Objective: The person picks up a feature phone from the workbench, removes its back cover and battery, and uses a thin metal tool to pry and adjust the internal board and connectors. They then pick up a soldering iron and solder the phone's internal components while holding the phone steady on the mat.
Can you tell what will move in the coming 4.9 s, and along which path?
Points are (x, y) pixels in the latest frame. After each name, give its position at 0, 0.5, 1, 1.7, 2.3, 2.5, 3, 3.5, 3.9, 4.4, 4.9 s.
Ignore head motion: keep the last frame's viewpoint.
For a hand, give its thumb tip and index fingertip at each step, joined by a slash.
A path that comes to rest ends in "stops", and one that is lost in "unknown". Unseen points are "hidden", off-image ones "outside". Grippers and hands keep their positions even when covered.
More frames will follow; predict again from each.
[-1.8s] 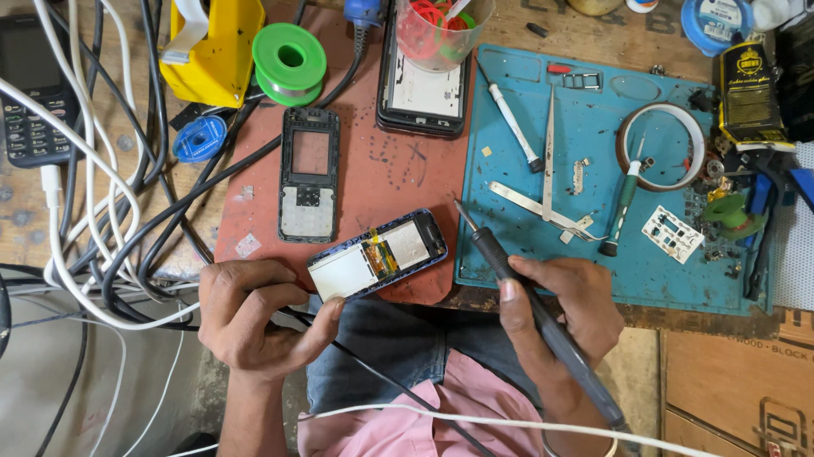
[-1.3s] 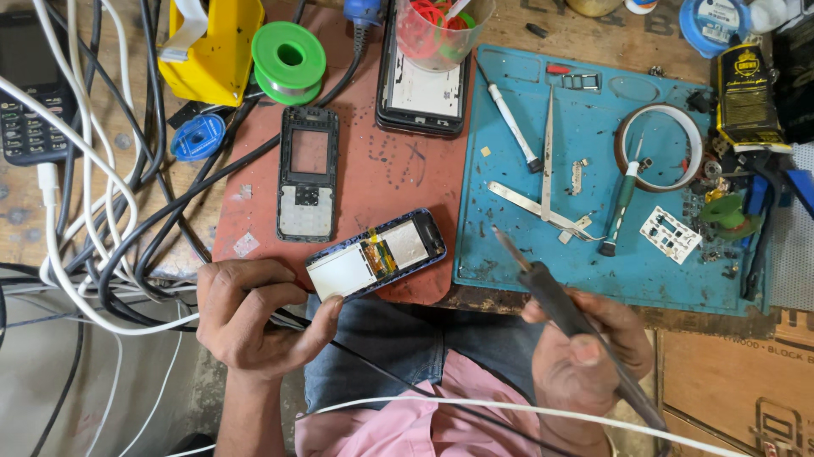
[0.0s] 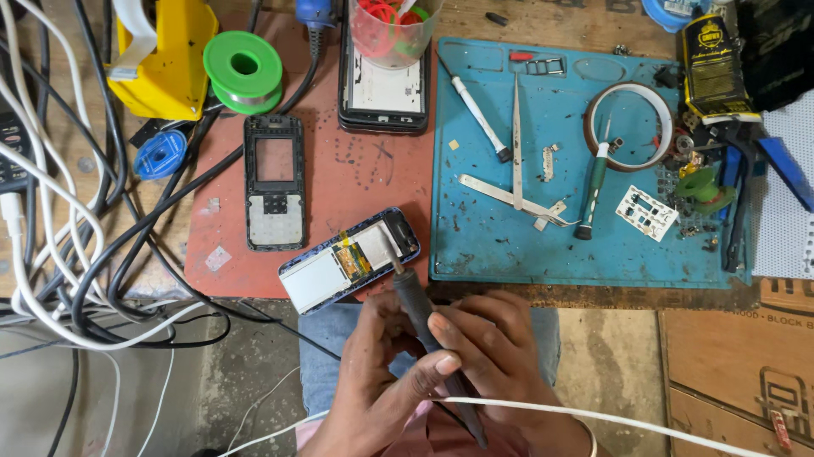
dark grey soldering iron: (431, 338) (424, 332) (433, 338) (438, 337) (437, 338) (438, 338) (438, 336) (439, 329) (437, 329) (436, 327) (453, 338)
small thin metal blade: (548, 163) (548, 163) (523, 206) (487, 266) hidden hidden hidden hidden (480, 231) (488, 246) hidden
left hand: (447, 358)/(425, 309) (434, 342)/(432, 313) (445, 347)/(435, 317) (452, 339)/(442, 316) (452, 342)/(442, 318) (454, 340)/(442, 319) (454, 342)/(443, 323) (450, 337)/(444, 316) (446, 341)/(442, 316) (430, 334)/(442, 316) (470, 351)/(446, 328)
right hand: (429, 357)/(437, 319) (549, 179)/(569, 169) (557, 162)/(571, 162) (491, 277)/(501, 262) (475, 257)/(486, 248) (476, 255)/(487, 245) (482, 253)/(494, 242) (486, 242)/(497, 231) (478, 250)/(489, 239) (488, 256)/(502, 242) (489, 278)/(505, 270)

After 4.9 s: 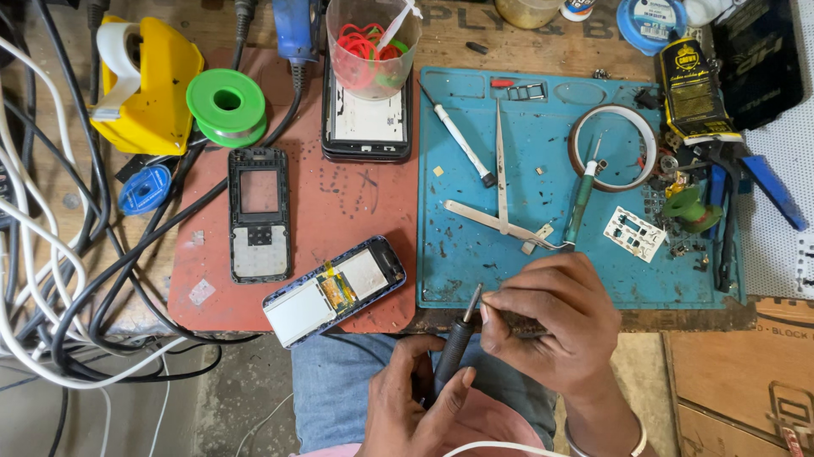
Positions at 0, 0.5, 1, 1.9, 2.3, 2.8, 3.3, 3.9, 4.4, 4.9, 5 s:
dark grey soldering iron: (449, 362) (450, 366) (450, 366) (449, 365) (445, 366) (441, 360) (439, 359) (435, 357) (423, 353) stops
small thin metal blade: hidden hidden hidden (516, 278) (488, 287) hidden hidden (483, 261) (478, 259) (472, 257) (471, 257)
left hand: (466, 375)/(441, 351) (469, 375)/(441, 352) (469, 372)/(442, 348) (468, 371)/(444, 345) (464, 371)/(441, 349) (457, 367)/(438, 347) (453, 367)/(438, 350) (445, 366)/(435, 352) (422, 357)/(427, 380) (422, 351)/(438, 360) (423, 353)/(442, 351)
right hand: (481, 301)/(496, 293) (497, 288)/(514, 280) (496, 287)/(516, 278) (512, 291)/(526, 277) (498, 288)/(515, 274) (485, 289)/(502, 279) (479, 286)/(496, 278) (479, 281)/(493, 272) (462, 284)/(478, 271) (462, 278)/(477, 272) (469, 275)/(483, 267)

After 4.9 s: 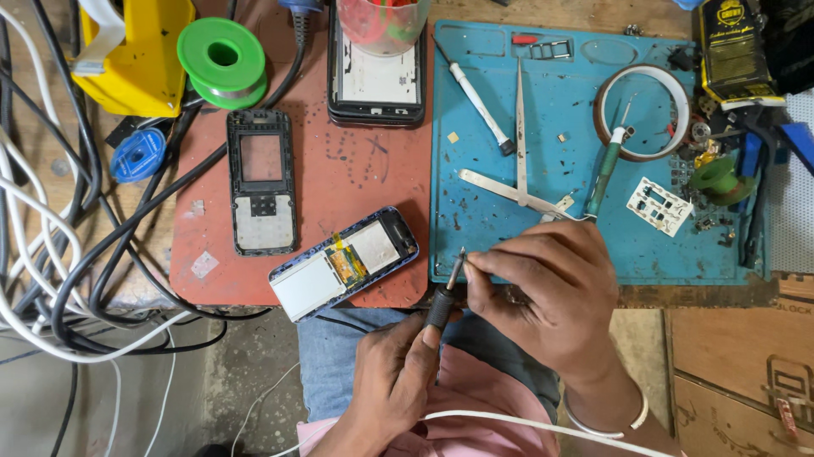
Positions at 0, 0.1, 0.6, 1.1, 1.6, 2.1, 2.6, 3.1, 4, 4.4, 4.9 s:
dark grey soldering iron: (434, 325) (434, 324) (427, 328) (424, 331) (423, 330) (423, 331) (446, 370) (293, 283) (569, 267) (538, 317) (508, 321)
small thin metal blade: (488, 230) (487, 230) (477, 227) (463, 251) (477, 227) (492, 203) (507, 178) stops
opened blue feature phone with yellow tape: (343, 263) (343, 263) (343, 263) (343, 263) (343, 263) (343, 263) (343, 263) (343, 263) (350, 258) (360, 257) (361, 260)
left hand: (430, 325)/(445, 334) (430, 326)/(450, 324) (418, 324)/(456, 329) (409, 320)/(454, 337) (409, 321)/(453, 336) (410, 322)/(451, 339) (449, 386)/(454, 344) (306, 316)/(325, 260) (338, 304)/(283, 254) (354, 297)/(307, 246) (349, 296)/(307, 247)
right hand: (474, 252)/(490, 246) (481, 248)/(496, 240) (480, 245)/(493, 232) (468, 261)/(478, 249) (471, 262)/(480, 250) (485, 239)/(496, 224) (557, 243)/(606, 216) (462, 306)/(504, 295) (555, 256)/(578, 229) (469, 292)/(475, 250) (438, 305)/(442, 258)

